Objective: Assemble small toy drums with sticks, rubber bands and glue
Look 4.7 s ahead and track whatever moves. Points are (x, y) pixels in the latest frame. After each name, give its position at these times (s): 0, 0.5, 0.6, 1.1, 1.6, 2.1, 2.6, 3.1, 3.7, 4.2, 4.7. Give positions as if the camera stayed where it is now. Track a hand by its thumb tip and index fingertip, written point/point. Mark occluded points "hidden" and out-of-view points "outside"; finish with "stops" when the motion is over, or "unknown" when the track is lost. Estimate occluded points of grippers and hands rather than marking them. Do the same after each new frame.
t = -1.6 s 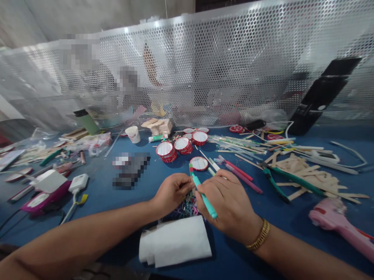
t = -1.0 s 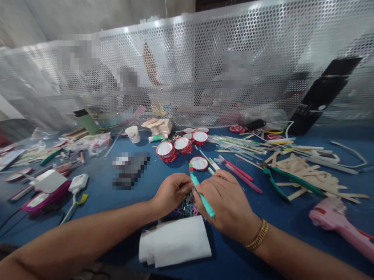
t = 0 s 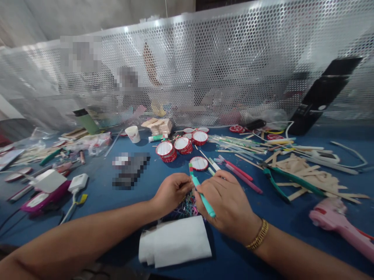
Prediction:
right hand: (198, 192)/(202, 199) (199, 191)/(202, 198) (199, 190)/(203, 197) (197, 193)/(201, 200) (198, 192)/(202, 199) (198, 190)/(202, 198) (198, 192)/(201, 197) (198, 192)/(201, 199) (199, 199)/(190, 192) (198, 194)/(194, 191) (198, 191)/(193, 187)

